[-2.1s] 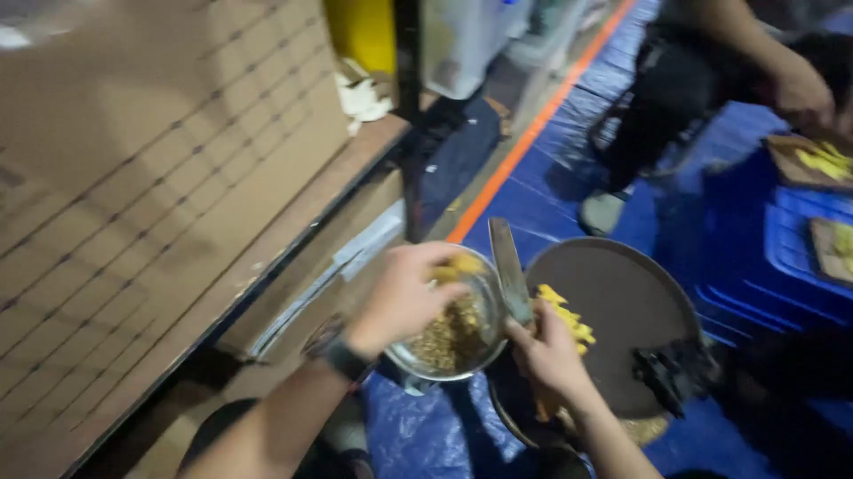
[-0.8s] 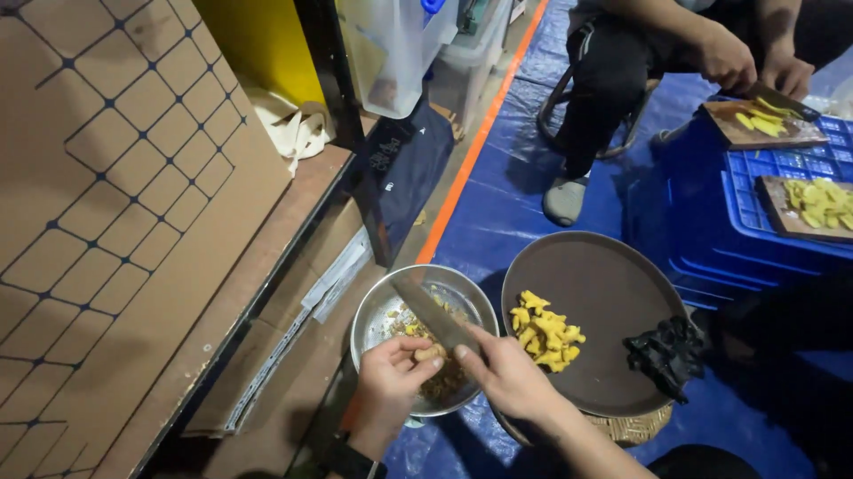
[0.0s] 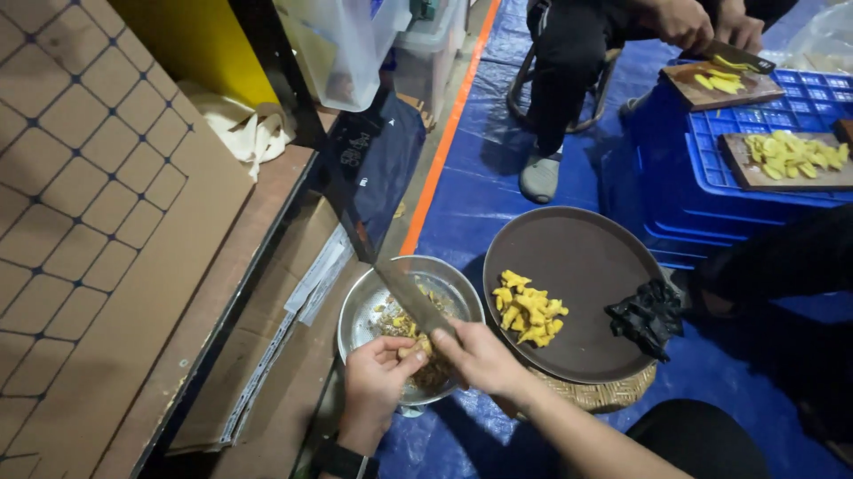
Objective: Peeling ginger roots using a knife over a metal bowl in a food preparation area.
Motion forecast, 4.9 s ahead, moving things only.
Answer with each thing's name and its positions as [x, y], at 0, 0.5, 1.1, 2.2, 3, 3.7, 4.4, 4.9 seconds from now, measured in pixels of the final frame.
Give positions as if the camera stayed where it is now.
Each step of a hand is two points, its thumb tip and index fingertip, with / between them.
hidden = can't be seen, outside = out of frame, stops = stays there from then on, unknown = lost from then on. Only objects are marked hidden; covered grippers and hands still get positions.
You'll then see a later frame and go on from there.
wooden-handled knife: [435, 323] [433, 325] [450, 309] [448, 314] [455, 298] [452, 317] [449, 299] [448, 301]
piece of ginger root: [414, 349] [418, 345] [432, 336] [424, 331] [431, 323] [427, 337] [415, 314] [424, 323]
left hand: [426, 357]/[417, 346] [430, 352]/[422, 342] [422, 351]/[415, 341] [409, 338]/[417, 326] [427, 346]/[421, 321] [424, 350]/[424, 323] [411, 332]/[414, 313] [430, 342]/[434, 336]
right hand: [433, 333]/[437, 349] [437, 332]/[426, 309] [447, 314]/[462, 336] [444, 323]/[448, 338] [452, 305]/[472, 327] [456, 331]/[453, 339] [448, 311]/[449, 327] [449, 308]/[458, 329]

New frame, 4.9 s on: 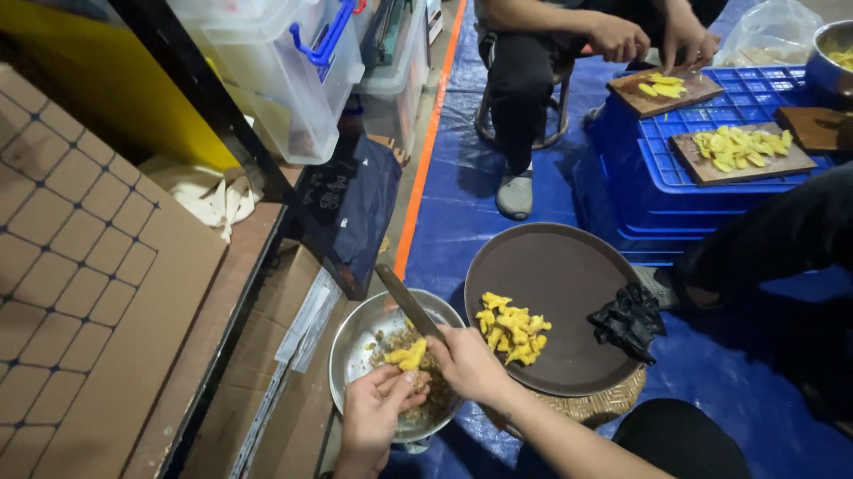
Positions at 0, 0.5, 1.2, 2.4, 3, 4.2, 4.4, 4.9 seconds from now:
wooden-handled knife: [428, 330] [421, 334] [420, 343] [413, 354] [407, 355] [427, 340] [419, 340] [426, 330]
piece of ginger root: [408, 355] [393, 368] [379, 352] [401, 366] [406, 362] [399, 354] stops
left hand: [414, 373]/[419, 366] [399, 373]/[381, 351] [388, 360]/[385, 337] [412, 375]/[389, 347] [415, 377]/[402, 358] [410, 372]/[388, 342] stops
right hand: [430, 337]/[440, 357] [415, 345]/[410, 355] [418, 350]/[445, 368] [413, 359]/[404, 323] [411, 360]/[399, 335] [422, 346]/[409, 323] [419, 346]/[402, 329] [422, 335]/[420, 343]

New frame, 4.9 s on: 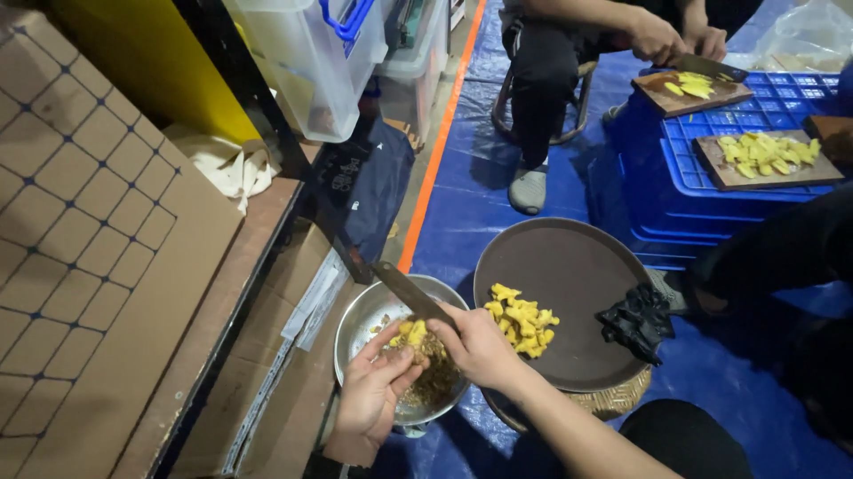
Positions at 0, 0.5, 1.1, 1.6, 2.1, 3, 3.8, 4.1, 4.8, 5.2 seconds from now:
wooden-handled knife: [435, 315] [431, 312] [424, 325] [428, 324] [425, 320] [431, 322] [425, 323] [456, 312] [445, 336] [436, 327]
piece of ginger root: [411, 335] [410, 333] [408, 341] [410, 340] [410, 337] [416, 342] [396, 345] [412, 352] [388, 344] [377, 340]
left hand: [411, 353]/[400, 323] [408, 345]/[398, 322] [411, 347]/[402, 321] [414, 350]/[401, 323] [417, 350]/[400, 325] [421, 356]/[404, 325] [390, 345]/[378, 337] [388, 365]/[380, 359] [414, 357]/[413, 347] unknown
right hand: [431, 320]/[428, 328] [430, 321]/[412, 297] [429, 332]/[410, 288] [433, 333]/[418, 290] [432, 332]/[416, 296] [432, 327]/[421, 307] [414, 333]/[425, 356] [447, 325]/[463, 340] [439, 357]/[457, 349] [441, 332]/[434, 317]

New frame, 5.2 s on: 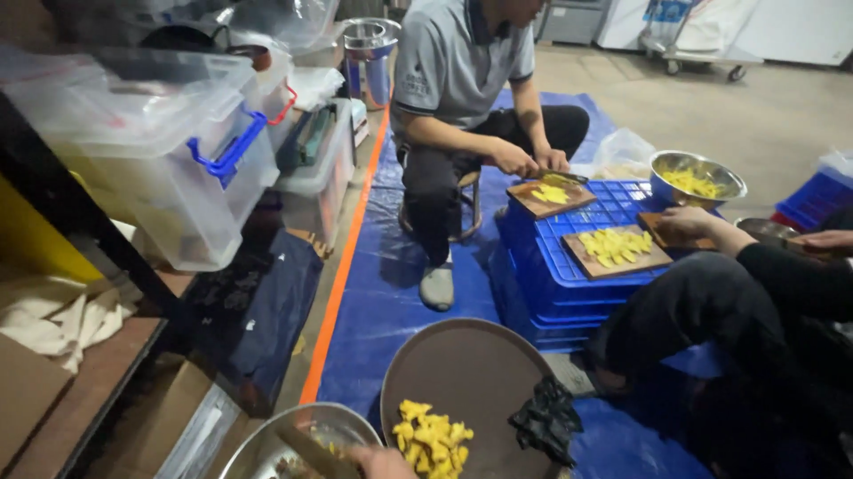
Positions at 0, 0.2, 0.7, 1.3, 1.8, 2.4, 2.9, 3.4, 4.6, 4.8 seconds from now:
wooden-handled knife: [340, 468] [360, 459] outside [313, 477] outside [332, 459] [335, 462] outside outside outside
right hand: [345, 474]/[339, 454] outside/[356, 456] outside/[284, 469] outside outside outside [330, 477]/outside outside/[307, 448] outside outside/[299, 465]

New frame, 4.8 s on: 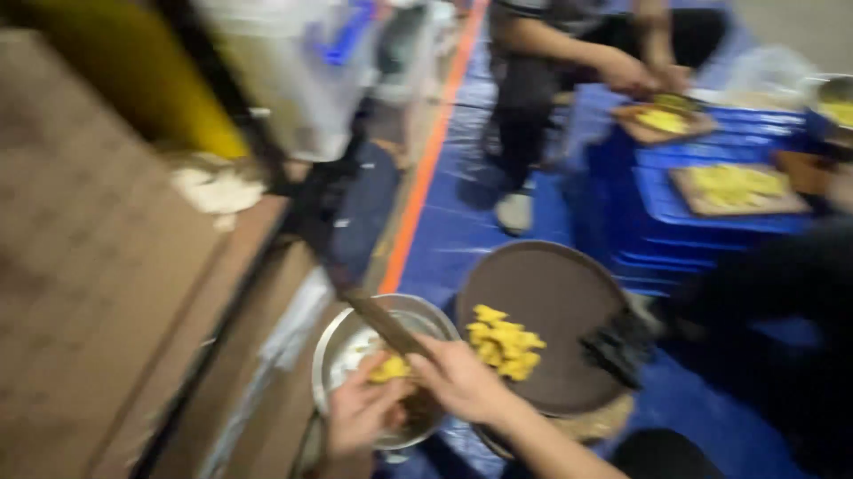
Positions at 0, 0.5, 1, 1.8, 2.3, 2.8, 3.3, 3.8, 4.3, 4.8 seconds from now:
wooden-handled knife: [412, 350] [402, 346] [402, 349] [405, 356] [405, 355] [416, 357] [404, 351] [393, 364] [392, 367] [402, 361]
piece of ginger root: [389, 369] [381, 368] [389, 372] [385, 382] [386, 384] [387, 379] [372, 383] [364, 382] [373, 391] [376, 385]
left hand: [399, 386]/[385, 354] [389, 385]/[376, 352] [393, 384]/[381, 358] [402, 399]/[382, 356] [403, 403]/[382, 356] [402, 398]/[386, 363] [381, 386]/[373, 368] [375, 390]/[370, 376] [380, 394]/[379, 377] [381, 393]/[376, 373]
right hand: [410, 359]/[391, 334] [401, 358]/[390, 347] [407, 363]/[395, 336] [406, 371]/[399, 358] [402, 366]/[402, 374] [402, 367]/[413, 384] [396, 363]/[390, 333] [390, 370]/[395, 388] [388, 373]/[399, 396] [390, 368]/[406, 395]

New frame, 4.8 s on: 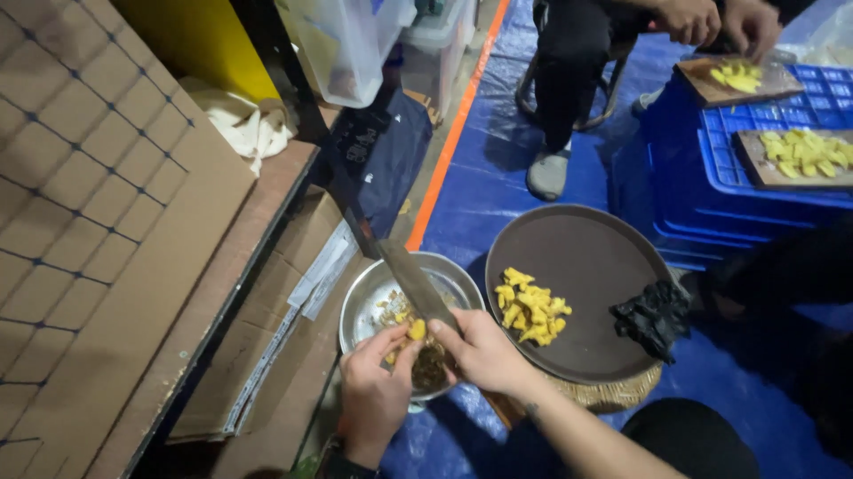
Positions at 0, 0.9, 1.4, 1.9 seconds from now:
wooden-handled knife: [439, 317] [440, 313] [440, 314] [457, 317]
piece of ginger root: [411, 337] [406, 335] [432, 339] [425, 335]
left hand: [415, 345]/[410, 325] [405, 341]/[409, 328] [420, 346]/[425, 334] [416, 337]/[425, 328]

